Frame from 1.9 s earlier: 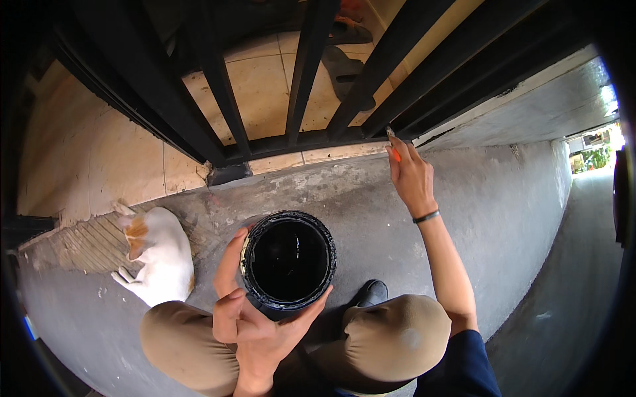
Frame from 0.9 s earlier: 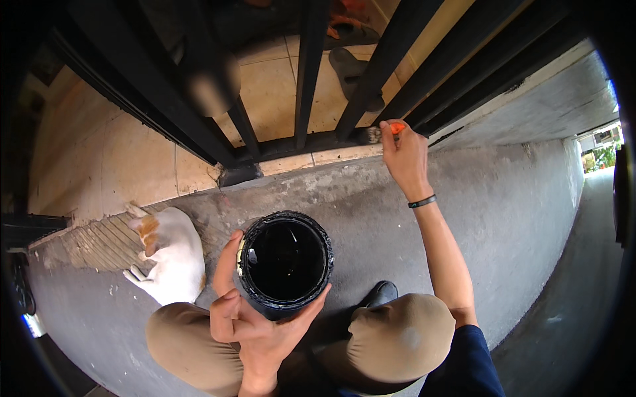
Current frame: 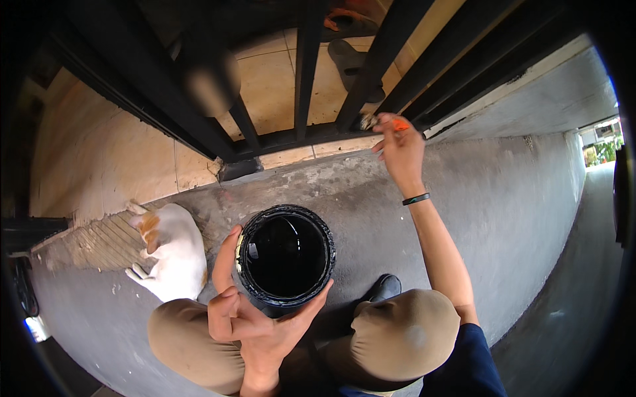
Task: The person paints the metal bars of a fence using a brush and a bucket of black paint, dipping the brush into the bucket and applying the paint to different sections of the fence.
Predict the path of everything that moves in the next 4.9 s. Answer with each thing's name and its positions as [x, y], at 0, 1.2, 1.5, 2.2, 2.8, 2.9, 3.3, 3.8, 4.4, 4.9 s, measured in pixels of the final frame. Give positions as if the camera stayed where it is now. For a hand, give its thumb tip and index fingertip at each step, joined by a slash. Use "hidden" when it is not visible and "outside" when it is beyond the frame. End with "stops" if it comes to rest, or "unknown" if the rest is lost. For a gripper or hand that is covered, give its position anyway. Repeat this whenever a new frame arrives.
open can of black paint: [285, 258] [285, 257] [285, 256] [286, 255] [314, 251] [315, 251] [317, 252] [318, 250] [289, 265] [250, 276]
paintbrush with orange handle: [381, 122] [361, 156] [371, 164] [402, 159] [405, 166] [401, 177] [388, 195] [427, 187] [283, 172] [229, 201]
left hand: [320, 275]/[238, 285] [319, 276]/[234, 281] [320, 277]/[234, 280] [320, 273]/[239, 278] [345, 275]/[282, 259] [346, 274]/[287, 251] [360, 274]/[309, 256] [364, 273]/[319, 251] [339, 287]/[289, 270] [308, 293]/[236, 272]
right hand: [382, 122]/[378, 124] [359, 167]/[363, 154] [368, 175]/[372, 161] [398, 168]/[400, 158] [405, 178]/[407, 167] [408, 188]/[409, 177] [400, 199]/[396, 191] [447, 179]/[434, 183] [295, 172]/[291, 164] [237, 207]/[230, 199]

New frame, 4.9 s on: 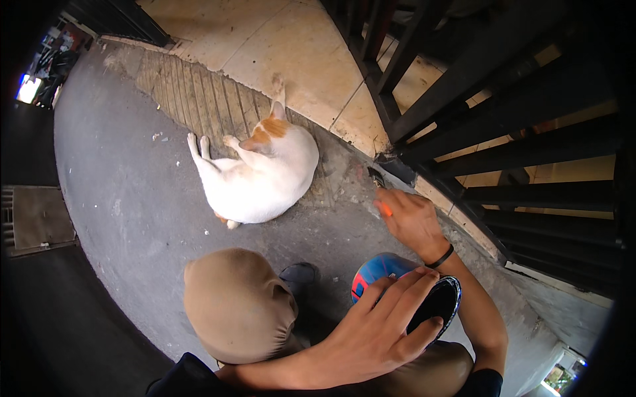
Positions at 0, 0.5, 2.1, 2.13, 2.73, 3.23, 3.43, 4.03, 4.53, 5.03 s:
open can of black paint: [411, 300] [409, 294] [399, 297] [400, 298] [406, 301] [417, 303] [418, 306] [433, 310] [521, 336] hidden
paintbrush with orange handle: [380, 191] [394, 157] [375, 181] [374, 182] [388, 191] [405, 194] [419, 207] [432, 224] [527, 351] hidden
left hand: [427, 336]/[450, 310] [426, 334]/[427, 317] [426, 341]/[455, 311] [425, 341]/[455, 311] [428, 341]/[456, 313] [424, 339]/[426, 324] [422, 342]/[424, 324] [423, 341]/[447, 319] [503, 376]/[522, 308] unknown
right hand: [382, 202]/[383, 190] [393, 157]/[400, 157] [371, 212]/[375, 199] [370, 211]/[374, 197] [385, 207]/[389, 194] [401, 216]/[406, 203] [409, 226]/[414, 213] [426, 243]/[434, 230] [524, 360]/[525, 352] unknown

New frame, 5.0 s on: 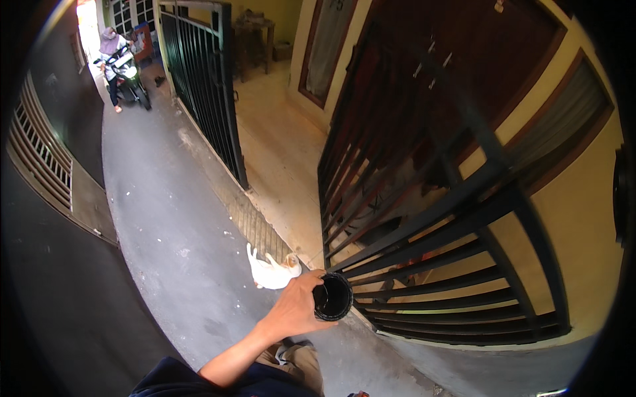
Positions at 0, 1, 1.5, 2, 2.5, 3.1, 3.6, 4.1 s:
open can of black paint: [331, 297] [169, 249] [144, 176] [209, 126] [309, 56] [341, 55] [349, 47] [346, 46]
paintbrush with orange handle: [360, 394] [333, 379] [296, 349] [288, 322] [287, 255] [218, 214] [224, 186] [241, 167]
left hand: [334, 321]/[321, 280] [183, 273]/[144, 230] [149, 200]/[126, 155] [204, 149]/[197, 105] [289, 71]/[320, 37] [313, 55]/[369, 45] [324, 44]/[375, 42] [326, 45]/[369, 41]
right hand: [356, 392]/[355, 392] [338, 374]/[337, 379] [293, 342]/[293, 346] [286, 318]/[285, 320] [287, 253]/[287, 254] [222, 213]/[221, 214] [228, 185]/[226, 186] [241, 168]/[241, 175]

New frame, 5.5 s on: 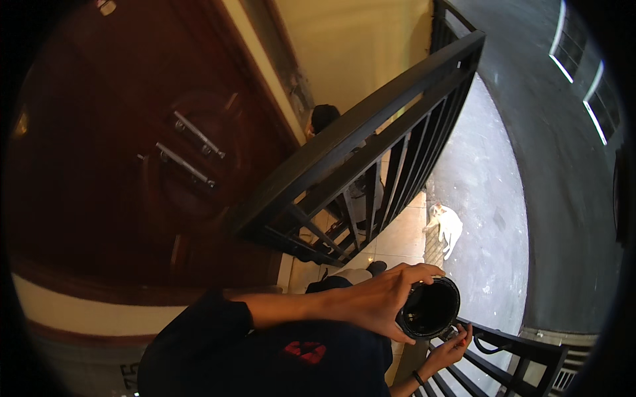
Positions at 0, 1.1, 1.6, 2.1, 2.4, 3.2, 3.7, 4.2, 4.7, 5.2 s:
open can of black paint: [427, 307] [439, 351] [481, 304] [497, 223] [485, 202] [487, 140] [490, 122] [484, 120] [496, 108] [486, 114]
paintbrush with orange handle: [455, 333] [439, 376] [458, 364] [515, 274] [531, 239] [538, 134] [529, 122] [524, 139] [532, 125] [556, 148]
left hand: [413, 338]/[431, 279] [410, 375]/[455, 325] [460, 332]/[492, 274] [490, 249]/[497, 201] [482, 225]/[482, 182] [494, 169]/[480, 121] [496, 152]/[482, 100] [489, 147]/[478, 100] [503, 134]/[487, 88] [490, 139]/[477, 92]
right hand: [465, 332]/[469, 324] [447, 376]/[452, 372] [462, 364]/[462, 360] [514, 285]/[506, 287] [535, 248]/[530, 249] [565, 145]/[551, 144] [545, 131]/[535, 132] [541, 145]/[531, 149] [552, 132]/[544, 134] [577, 160]/[568, 156]

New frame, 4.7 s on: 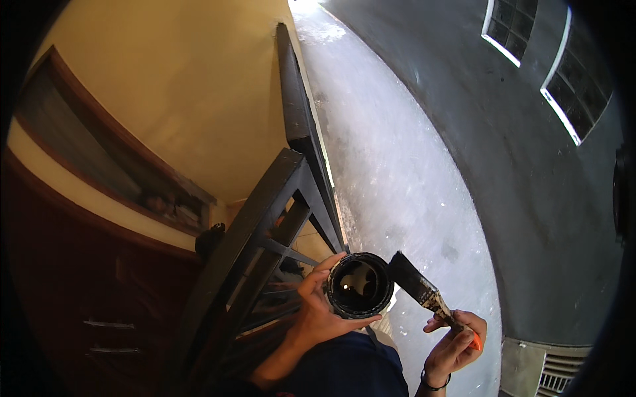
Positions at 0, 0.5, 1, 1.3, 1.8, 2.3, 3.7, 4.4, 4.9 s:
open can of black paint: [359, 286] [342, 294] [332, 293] [373, 320] [382, 380] outside hidden hidden hidden
paintbrush with orange handle: [437, 303] [491, 308] [493, 337] [470, 367] outside outside hidden hidden hidden
left hand: [378, 315]/[331, 271] [355, 320]/[314, 276] [337, 319]/[300, 269] [372, 347]/[360, 298] outside/[380, 363] outside unknown
right hand: [471, 331]/[463, 311] [519, 345]/[509, 323] [513, 371]/[506, 350] outside/[493, 381] outside unknown

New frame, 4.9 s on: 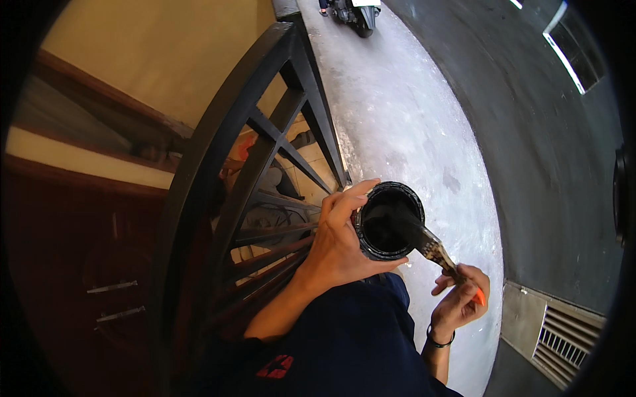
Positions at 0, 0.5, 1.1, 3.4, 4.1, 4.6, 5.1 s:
open can of black paint: [389, 220] [341, 224] [338, 236] [333, 236] [337, 226] [338, 221] [334, 218]
paintbrush with orange handle: [439, 256] [422, 209] [361, 125] [312, 98] [333, 71] [329, 88] [298, 101]
left hand: [401, 255]/[367, 196] [373, 250]/[307, 212] [368, 263]/[307, 222] [360, 266]/[299, 220] [361, 257]/[300, 210] [362, 251]/[304, 203] [363, 249]/[300, 203]
right hand: [471, 283]/[461, 264] [468, 214]/[441, 211] [373, 148]/[374, 131] [314, 117]/[314, 102] [330, 81]/[332, 75] [334, 97]/[332, 83] [303, 137]/[294, 112]

